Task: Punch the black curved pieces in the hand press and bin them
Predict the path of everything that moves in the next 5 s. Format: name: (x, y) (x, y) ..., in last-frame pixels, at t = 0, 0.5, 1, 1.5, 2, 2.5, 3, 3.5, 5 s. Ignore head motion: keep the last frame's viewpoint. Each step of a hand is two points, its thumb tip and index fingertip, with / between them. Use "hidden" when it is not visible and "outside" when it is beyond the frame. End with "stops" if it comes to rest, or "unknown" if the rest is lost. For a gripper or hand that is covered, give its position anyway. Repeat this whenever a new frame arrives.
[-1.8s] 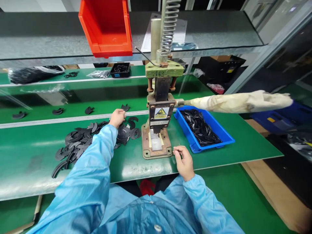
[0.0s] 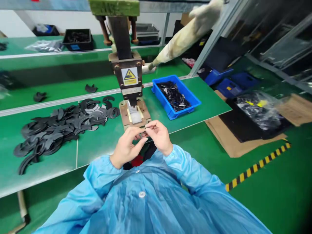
cloth-wrapped press lever: (183, 38) (183, 38) (183, 38) (183, 37) (162, 93) (163, 93) (162, 93) (162, 92) (160, 89)
thin black strip: (144, 130) (141, 137) (138, 129) (133, 110) (133, 110) hidden hidden hidden hidden
black curved piece: hidden hidden hidden hidden hidden (111, 97) (112, 91) (118, 109) (133, 109)
left hand: (146, 139)/(144, 131) (139, 141)/(140, 138) (132, 133)/(133, 132) (128, 112)/(131, 110) (128, 110)/(131, 110) (110, 99)/(111, 96) (110, 96)/(111, 92) (122, 112)/(119, 114) (102, 103)/(103, 101)
right hand: (147, 129)/(146, 126) (144, 133)/(143, 133) (146, 127)/(145, 128) (197, 25)/(180, 22) (160, 115)/(165, 119) (161, 118)/(165, 120) (160, 117)/(165, 119) stops

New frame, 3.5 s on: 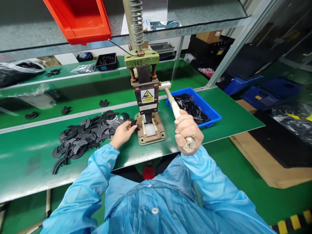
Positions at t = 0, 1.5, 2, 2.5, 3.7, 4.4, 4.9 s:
cloth-wrapped press lever: (176, 110) (175, 108) (174, 108) (174, 108) (174, 110) (198, 69) (198, 69)
black curved piece: (133, 123) (147, 124) (147, 124) (147, 124) (147, 124) (139, 130) (143, 147)
dark grey curved piece: hidden hidden (127, 114) (128, 109) (140, 122) (132, 133) (131, 147)
left hand: (137, 126)/(134, 127) (120, 116)/(121, 114) (126, 118)/(128, 113) (132, 112)/(128, 112) (145, 123)/(140, 124) (138, 128)/(133, 134) (141, 145)/(136, 149)

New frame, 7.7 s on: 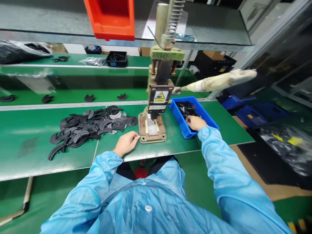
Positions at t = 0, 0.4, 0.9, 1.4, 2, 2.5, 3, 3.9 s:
cloth-wrapped press lever: (217, 83) (217, 83) (217, 83) (217, 83) (217, 83) (214, 85) (183, 115) (183, 114)
thin black strip: (187, 120) (196, 117) (159, 142) (156, 146) (156, 144) (151, 123) (151, 124) hidden
left hand: (139, 137)/(138, 139) (137, 137)/(136, 137) (156, 150)/(155, 141) (155, 153)/(154, 146) (157, 152)/(153, 147) (150, 124)/(150, 124) (149, 125)/(148, 122) (132, 121)/(130, 120)
right hand: (183, 122)/(186, 120) (198, 114)/(195, 114) (166, 139)/(164, 141) (162, 142)/(160, 145) (159, 147)/(158, 144) (217, 86)/(211, 78) (181, 138)/(186, 143) (181, 137)/(184, 141)

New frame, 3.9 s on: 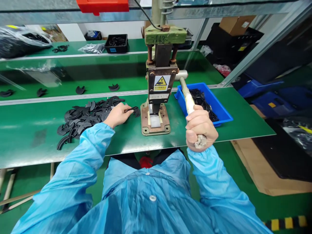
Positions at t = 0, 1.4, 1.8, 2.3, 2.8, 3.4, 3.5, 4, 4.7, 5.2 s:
cloth-wrapped press lever: (189, 102) (191, 102) (190, 102) (189, 103) (189, 102) (188, 102) (188, 102) (187, 102) (240, 49) (242, 53)
black curved piece: (133, 109) (151, 117) (154, 114) (154, 115) (154, 115) (154, 115) (154, 115) (154, 115) (150, 116) (154, 136)
dark grey curved piece: hidden hidden hidden (120, 115) (131, 110) (147, 112) (148, 112) (147, 113) (143, 118) (143, 138)
left hand: (133, 112)/(133, 112) (156, 114)/(150, 113) (156, 117)/(153, 114) (119, 122)/(123, 115) (133, 111)/(130, 111) (151, 113)/(145, 113) (152, 113)/(145, 113) (152, 113)/(145, 113) (148, 113)/(143, 117) (151, 134)/(143, 135)
right hand: (185, 130)/(189, 134) (187, 130)/(190, 134) (186, 130)/(190, 134) (186, 130)/(190, 133) (186, 130)/(190, 133) (187, 129)/(190, 134) (187, 129)/(190, 134) (189, 129)/(191, 133) (207, 83)/(229, 56) (148, 138)/(151, 136)

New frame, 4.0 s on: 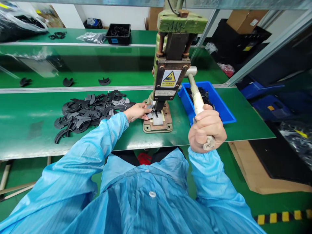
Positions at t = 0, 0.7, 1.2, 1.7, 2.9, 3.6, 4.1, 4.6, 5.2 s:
cloth-wrapped press lever: (198, 101) (274, 44) (274, 49) stops
thin black strip: hidden hidden (159, 136) (166, 139) (165, 140) hidden hidden hidden hidden
black curved piece: (156, 112) (153, 114) (157, 137) (162, 143) (165, 137) (135, 93) (128, 80) stops
dark grey curved piece: (151, 110) (141, 119) (130, 156) (153, 162) (167, 146) (134, 94) (128, 81) stops
left hand: (155, 111)/(148, 110) (151, 110)/(146, 114) (156, 133)/(147, 134) (164, 136)/(152, 136) (164, 133)/(153, 138) (137, 91)/(134, 94) (137, 100)/(135, 102) (141, 128)/(141, 130) (143, 130)/(141, 131)
right hand: (199, 130)/(199, 134) (227, 81)/(256, 53) (151, 137)/(154, 134) (158, 140)/(159, 139) (160, 140)/(159, 139) (176, 138)/(174, 133) (208, 113)/(208, 110) (199, 113)/(198, 113) (206, 109)/(205, 107)

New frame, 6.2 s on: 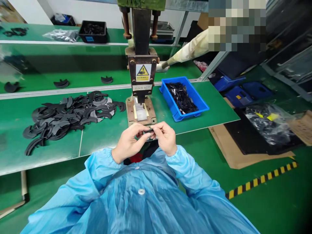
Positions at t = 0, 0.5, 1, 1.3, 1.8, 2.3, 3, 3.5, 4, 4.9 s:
cloth-wrapped press lever: (200, 44) (200, 44) (193, 67) (172, 91) (171, 90) (171, 89) (172, 91) (172, 91) (173, 91) (170, 90)
thin black strip: (149, 131) (142, 119) (140, 106) (140, 108) hidden hidden hidden hidden hidden hidden
black curved piece: hidden hidden hidden hidden (108, 107) (112, 108) (135, 109) (137, 107) (139, 107) (136, 106)
left hand: (150, 135)/(150, 131) (137, 121)/(138, 120) (136, 110)/(140, 108) (136, 109)/(140, 108) (110, 112)/(110, 106) (114, 112)/(111, 109) (137, 104)/(132, 108) (139, 104)/(133, 105) (142, 107)/(135, 105) (114, 127)/(117, 121)
right hand: (154, 128)/(151, 127) (157, 117)/(157, 113) (195, 65)/(189, 75) (167, 116)/(173, 119) (167, 115)/(172, 118) (167, 116)/(172, 118) (167, 116)/(172, 118) (168, 117)/(172, 119) (170, 117)/(172, 118) (167, 115)/(172, 117)

